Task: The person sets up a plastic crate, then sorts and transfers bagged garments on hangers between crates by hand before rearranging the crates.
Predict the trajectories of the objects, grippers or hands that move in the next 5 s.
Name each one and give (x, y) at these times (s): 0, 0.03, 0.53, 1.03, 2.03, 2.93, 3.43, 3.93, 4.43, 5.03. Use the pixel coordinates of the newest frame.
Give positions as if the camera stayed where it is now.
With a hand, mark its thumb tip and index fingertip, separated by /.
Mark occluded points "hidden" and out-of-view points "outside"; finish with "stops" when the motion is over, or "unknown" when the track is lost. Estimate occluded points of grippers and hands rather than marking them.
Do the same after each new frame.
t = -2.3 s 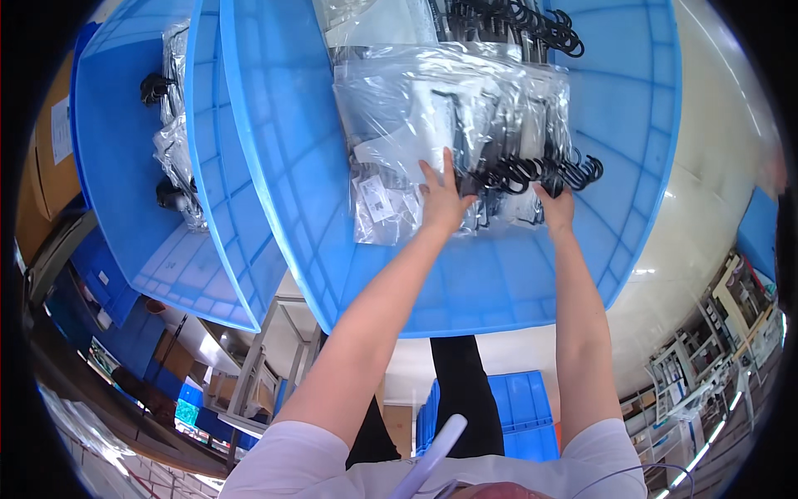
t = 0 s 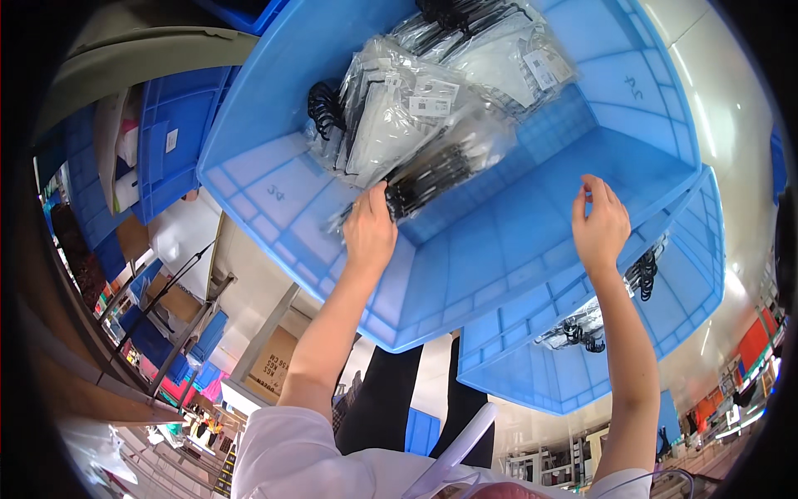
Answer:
bundle of bagged garments on hangers: (436, 172) (435, 175) (523, 415) (630, 396) (611, 224) (654, 246) stops
bundle of bagged garments on hangers: (384, 112) (384, 112) (384, 112) (384, 112) (384, 112) (384, 112) (394, 119) (387, 122) (574, 467) (636, 377)
left hand: (379, 213)/(379, 185) (378, 221)/(379, 189) (497, 465)/(530, 471) (586, 484)/(615, 485) (576, 298)/(598, 276) (326, 143)/(304, 112) (328, 99)/(321, 88) (315, 174)/(329, 136) outside (605, 434)/(626, 410)
right hand: (587, 193)/(586, 182) (585, 192)/(584, 181) (500, 436)/(525, 419) (610, 445)/(636, 439) (598, 287)/(621, 279) (616, 189)/(616, 181) (626, 195)/(620, 193) (609, 189)/(611, 187) (525, 491)/(589, 492) (595, 429)/(617, 414)

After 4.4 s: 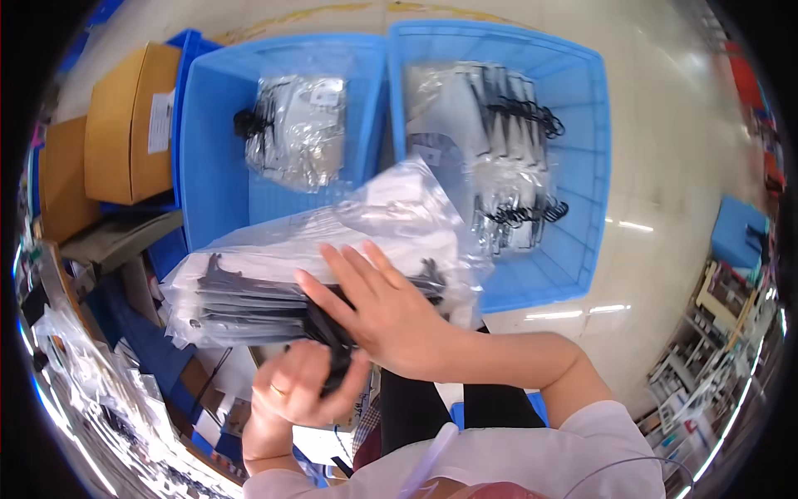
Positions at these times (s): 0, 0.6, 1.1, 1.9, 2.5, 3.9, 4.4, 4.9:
bundle of bagged garments on hangers: (324, 268) (530, 190) (494, 190) (491, 190) (484, 212) stops
bundle of bagged garments on hangers: (297, 128) (297, 128) (297, 128) (297, 128) (299, 123) (253, 157) (462, 215) (504, 103)
left hand: (334, 355)/(363, 359) (531, 257)/(505, 216) (531, 230)/(502, 202) (452, 233)/(455, 222) (266, 142)/(244, 136) (251, 204)/(234, 165) (559, 318)/(583, 297) (595, 177)/(615, 175)
right hand: (351, 325)/(304, 267) (517, 262)/(541, 232) (541, 231)/(563, 212) (478, 206)/(478, 181) (374, 110)/(365, 101) (304, 191)/(258, 139) (534, 289)/(547, 237) (533, 203)/(550, 187)

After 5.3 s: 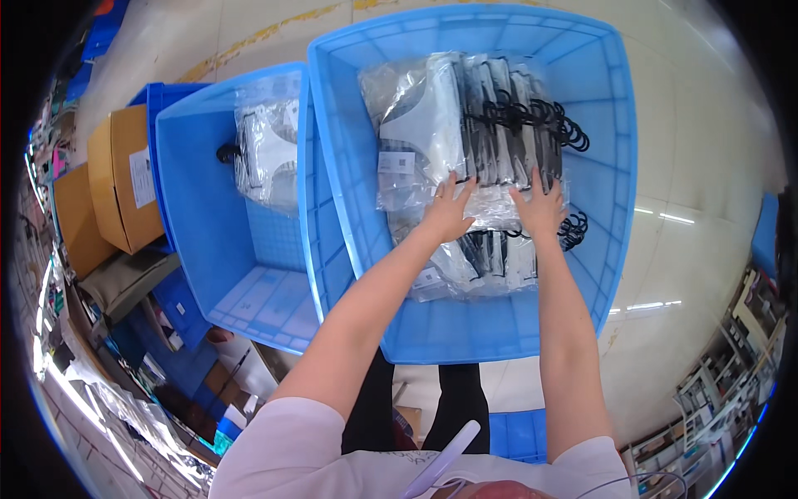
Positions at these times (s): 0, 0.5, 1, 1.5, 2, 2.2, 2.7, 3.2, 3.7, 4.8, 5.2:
bundle of bagged garments on hangers: (468, 131) (456, 112) (456, 112) (456, 112) (456, 112) (456, 112) (456, 112) (456, 112) (456, 112) hidden hidden
bundle of bagged garments on hangers: (268, 147) (268, 147) (271, 151) (286, 153) (254, 164) (232, 241) (320, 418) (503, 276) (478, 217) (361, 350) (361, 350)
left hand: (470, 221)/(472, 177) (308, 203)/(302, 184) (233, 162)/(224, 150) (238, 159)/(239, 161) (236, 218)/(226, 201) (214, 299)/(199, 276) outside (396, 445)/(405, 430) (376, 440)/(379, 425) (161, 457)/(154, 455) (147, 439)/(144, 432)
right hand: (510, 191)/(538, 167) (360, 123)/(348, 78) (303, 129)/(304, 116) (304, 129)/(305, 118) (294, 124)/(288, 111) (227, 255)/(201, 214) (379, 462)/(357, 449) (504, 372)/(525, 356) (502, 292)/(536, 260) (112, 434)/(111, 430) (127, 418)/(132, 427)

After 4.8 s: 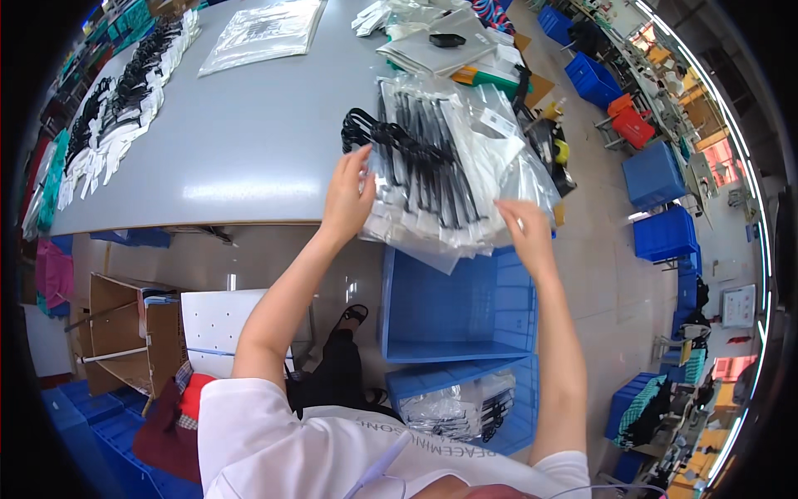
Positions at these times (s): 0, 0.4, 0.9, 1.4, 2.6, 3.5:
bundle of bagged garments on hangers: (449, 168) (431, 158) (453, 142) (557, 320) (490, 409) (473, 405)
left hand: (374, 176)/(375, 153) (382, 138)/(382, 129) (455, 120)/(450, 99) (670, 304)/(699, 290) (392, 412)/(392, 408) (393, 366)/(396, 361)
right hand: (505, 215)/(500, 205) (434, 149)/(405, 122) (457, 118)/(447, 103) (653, 298)/(702, 250) (507, 438)/(513, 445) (450, 421)/(461, 415)

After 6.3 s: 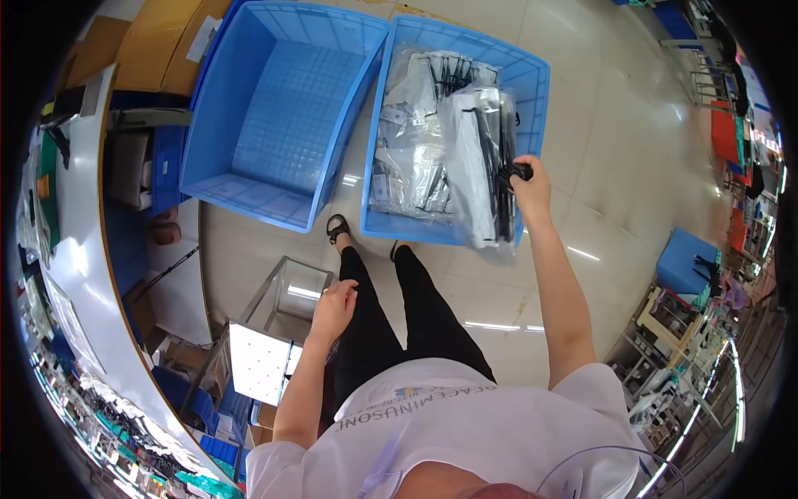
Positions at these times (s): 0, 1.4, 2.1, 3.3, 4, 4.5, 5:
blue plastic crate marked 34: (284, 115) (284, 115) (284, 115) (274, 130) (256, 189) (246, 195) (443, 164)
blue plastic crate: (455, 131) (455, 131) (440, 132) (486, 155) stops
bundle of bagged garments on hangers: (480, 168) (439, 166) stops
left hand: (351, 295)/(352, 287) (304, 289)/(304, 285) (359, 199)/(352, 193) (253, 232)/(251, 233) (261, 296)/(256, 287) (277, 360)/(268, 341) (373, 335)/(366, 310)
right hand: (510, 179)/(514, 164) (422, 257)/(423, 251) (515, 225)/(530, 218) (359, 177)/(360, 178) (328, 185)/(332, 181) (351, 225)/(345, 220) (537, 277)/(527, 262)

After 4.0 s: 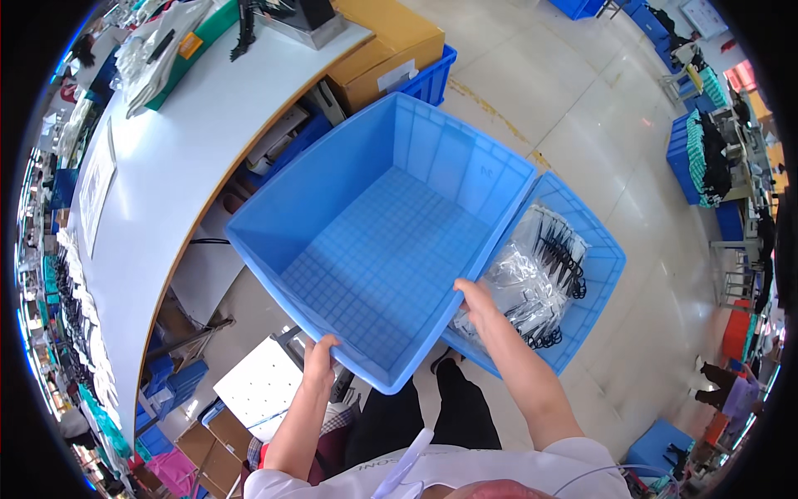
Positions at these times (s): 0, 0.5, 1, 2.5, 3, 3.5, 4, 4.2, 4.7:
blue plastic crate marked 34: (380, 243) (400, 255) (566, 327) (608, 413) (601, 450) (594, 458) (618, 409) (612, 380) (608, 359)
left hand: (337, 338)/(332, 327) (336, 408)/(332, 385) (450, 428)/(450, 405) (592, 454)/(585, 439) (595, 464)/(606, 455) (563, 463)/(565, 456) (564, 455)/(575, 446) (502, 450)/(505, 442) (484, 404)/(476, 405)
right hand: (456, 284)/(455, 281) (496, 333)/(487, 326) (587, 424)/(581, 412) (611, 442)/(615, 434) (579, 464)/(585, 456) (560, 487)/(564, 480) (581, 456)/(581, 452) (577, 436)/(574, 433) (565, 416)/(568, 411)

